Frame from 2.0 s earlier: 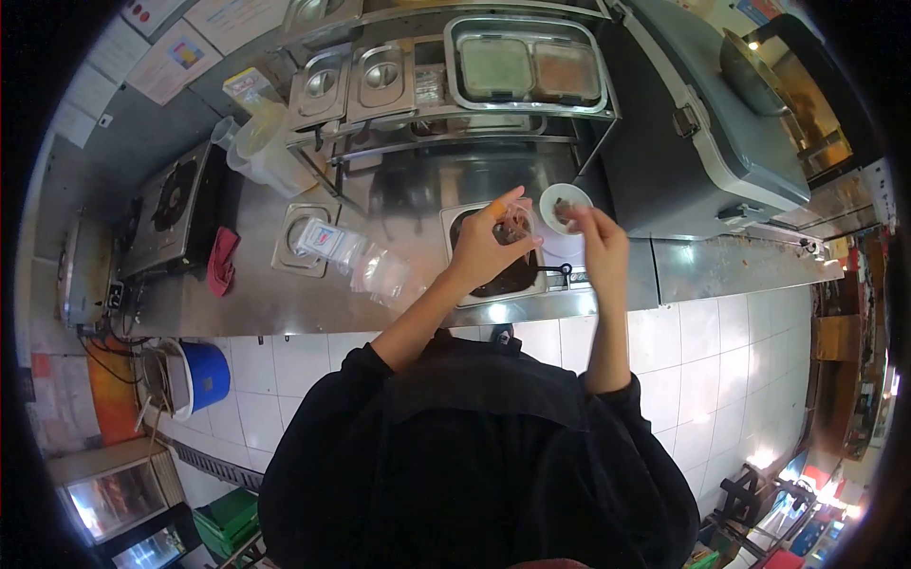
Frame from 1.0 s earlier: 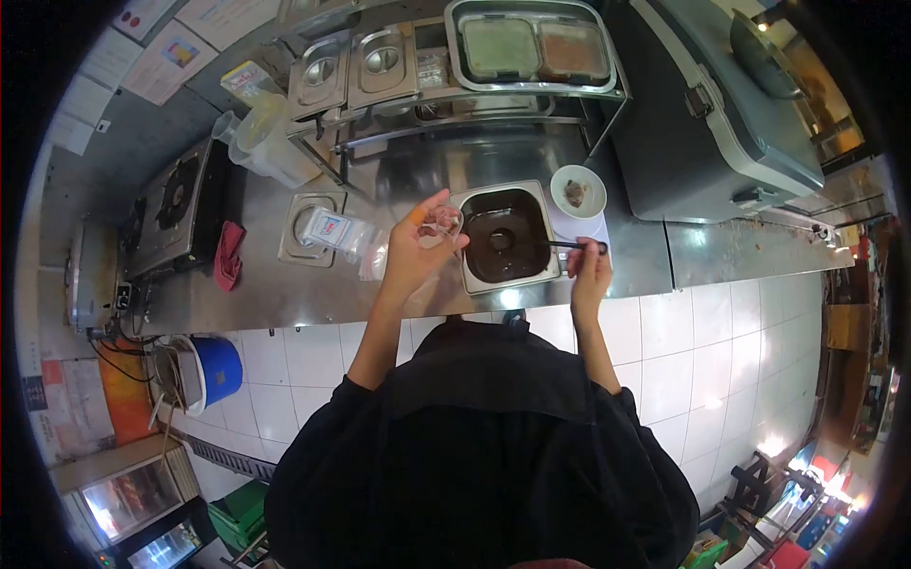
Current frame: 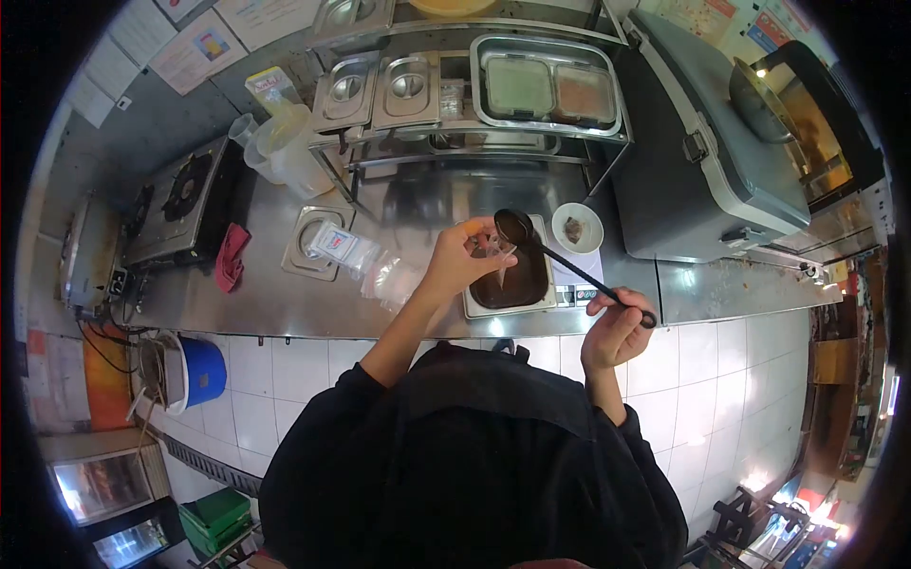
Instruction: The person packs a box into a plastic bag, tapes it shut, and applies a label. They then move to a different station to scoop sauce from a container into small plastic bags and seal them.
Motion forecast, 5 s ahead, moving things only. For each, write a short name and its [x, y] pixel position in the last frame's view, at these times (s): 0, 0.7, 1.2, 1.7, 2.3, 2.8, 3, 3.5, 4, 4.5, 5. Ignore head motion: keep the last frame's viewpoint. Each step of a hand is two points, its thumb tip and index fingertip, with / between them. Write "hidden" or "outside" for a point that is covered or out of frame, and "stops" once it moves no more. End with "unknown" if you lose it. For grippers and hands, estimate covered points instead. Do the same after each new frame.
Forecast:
black ladle: [569, 266] [578, 248] [573, 265] [577, 242] [602, 251] [516, 254] stops
small clear zip bag: [491, 252] [497, 247] [498, 249] [500, 249] [479, 229] [545, 191] [583, 195] [623, 237] [611, 244] [605, 272] [651, 272]
small clear zip bag: [572, 229] [572, 229] [572, 229] [572, 229] [572, 229] [579, 228] [615, 215] hidden hidden hidden [588, 235]
left hand: [515, 264]/[502, 236] [513, 265]/[504, 226] [517, 265]/[510, 226] [516, 265]/[508, 226] [501, 246]/[489, 207] [564, 211]/[553, 166] [597, 219]/[588, 168] [619, 222]/[612, 167] [614, 229]/[605, 174] [609, 265]/[606, 193] [564, 230]/[547, 175]
right hand: [638, 312]/[624, 290] [651, 284]/[635, 269] [631, 317]/[622, 293] [654, 277]/[636, 260] [654, 280]/[638, 272] [585, 228]/[597, 229] [619, 219]/[620, 217] [649, 234]/[648, 231] [638, 242]/[637, 240] [628, 271]/[627, 269] [597, 229]/[611, 231]

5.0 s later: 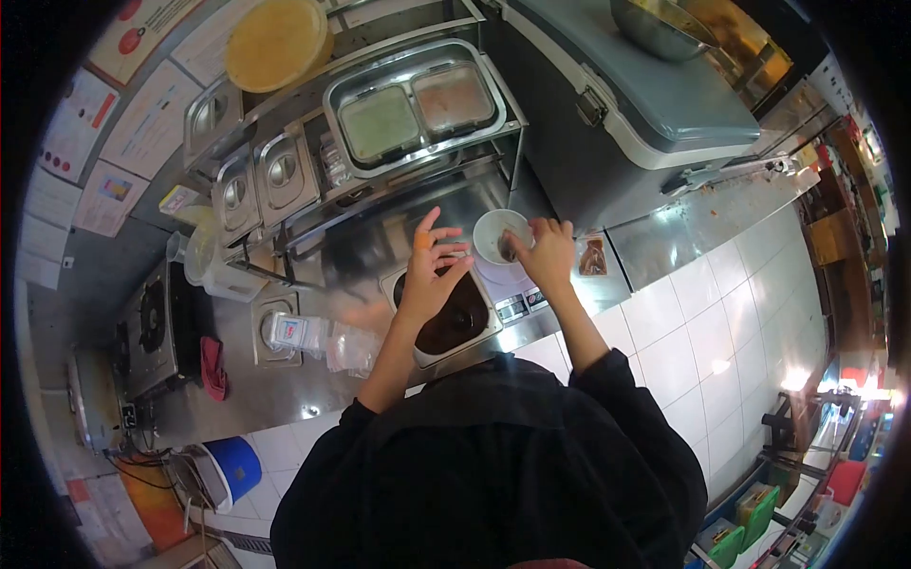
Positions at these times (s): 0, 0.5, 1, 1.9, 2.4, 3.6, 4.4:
small clear zip bag: [508, 246] [498, 290] [530, 314] [548, 301] stops
small clear zip bag: hidden hidden hidden [337, 356] [356, 379] [392, 377] [379, 365]
left hand: [471, 261]/[436, 210] [483, 263]/[484, 259] [535, 304]/[532, 300] [342, 351]/[322, 343] [362, 375]/[325, 366] [391, 375]/[349, 337] [406, 379]/[342, 321]
right hand: [518, 234]/[536, 228] [515, 268]/[516, 261] [545, 303]/[547, 297] [469, 319]/[462, 300] [357, 350]/[351, 344] [402, 372]/[412, 366] [407, 322]/[410, 318]

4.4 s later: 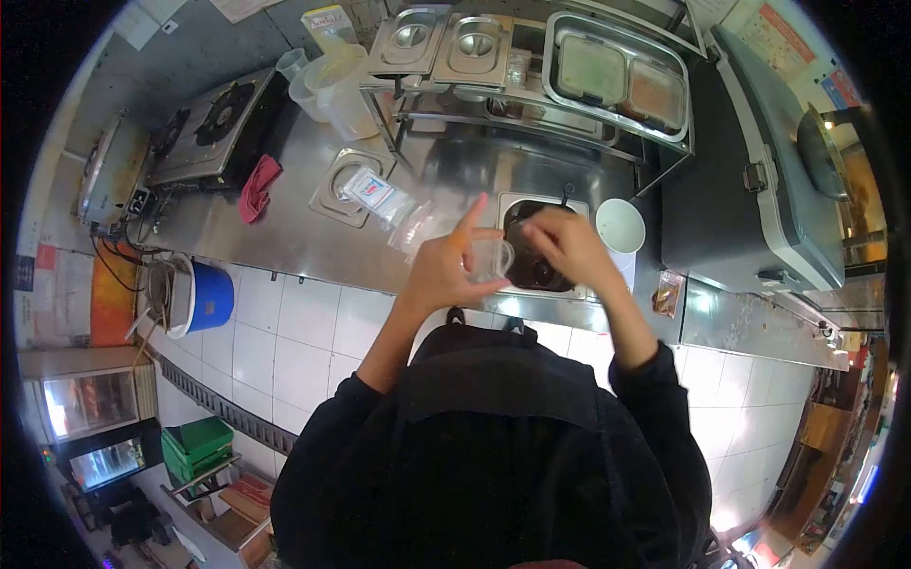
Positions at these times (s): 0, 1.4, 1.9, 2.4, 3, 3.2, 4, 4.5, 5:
black ladle: [561, 206] [555, 275] [588, 276] [614, 247] [615, 255] [611, 264] [621, 257] [573, 230] [573, 230]
small clear zip bag: [488, 259] [455, 241] [504, 233] [557, 236] [561, 243] [555, 245] [565, 240] [585, 199] [611, 227]
left hand: [503, 288]/[482, 197] [469, 259]/[432, 188] [513, 252]/[496, 177] [561, 255]/[555, 173] [568, 259]/[556, 166] [569, 260]/[555, 166] [572, 257]/[557, 168] [597, 216]/[595, 158] [428, 217]/[415, 194]
right hand: [532, 239]/[534, 237] [580, 279]/[580, 277] [606, 293]/[606, 292] [632, 274]/[631, 273] [635, 282]/[640, 275] [635, 287]/[640, 279] [631, 282]/[634, 275] [596, 289]/[611, 267] [588, 309]/[589, 296]

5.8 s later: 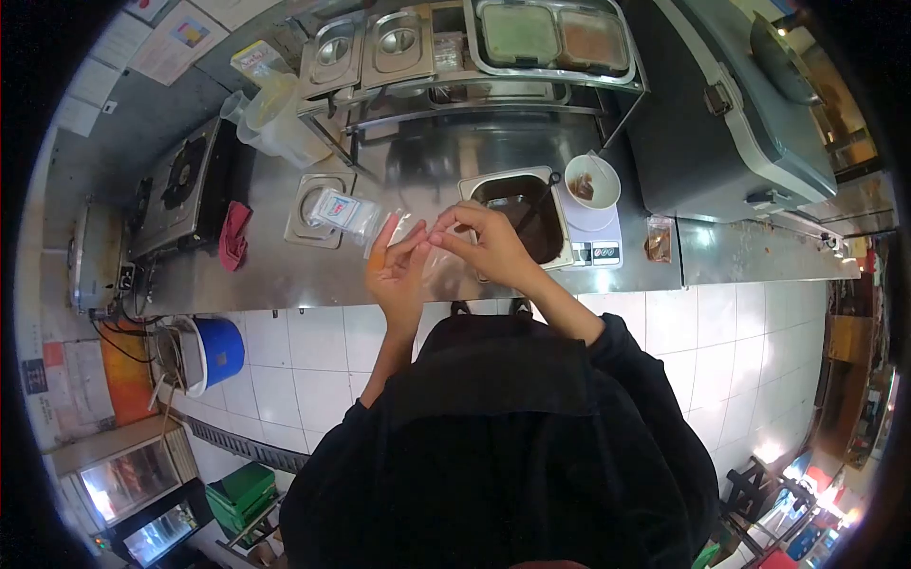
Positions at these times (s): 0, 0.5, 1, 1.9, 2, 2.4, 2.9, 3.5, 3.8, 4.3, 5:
black ladle: [532, 211] [532, 211] [532, 211] [532, 211] [532, 211] [519, 219] [522, 234] [543, 247] [559, 229] [593, 184] [596, 187]
small clear zip bag: [436, 253] [453, 258] [461, 262] [482, 248] [483, 249] [418, 241] [416, 238] [411, 235] [438, 221] [513, 196] [533, 192]
left hand: [423, 246]/[399, 219] [444, 261]/[439, 233] [464, 260]/[434, 232] [492, 279]/[469, 210] [491, 280]/[470, 209] [455, 258]/[414, 199] [434, 250]/[387, 201] [432, 248]/[383, 199] [461, 240]/[415, 179] [523, 223]/[498, 148] [548, 219]/[520, 129]
right hand: [437, 238]/[441, 223] [479, 247]/[467, 215] [467, 257]/[474, 260] [497, 250]/[506, 250] [494, 249]/[505, 251] [531, 210]/[535, 212] [538, 226]/[544, 228] [566, 240]/[564, 241] [585, 230]/[580, 232] [622, 195]/[617, 194] [624, 204]/[624, 198]

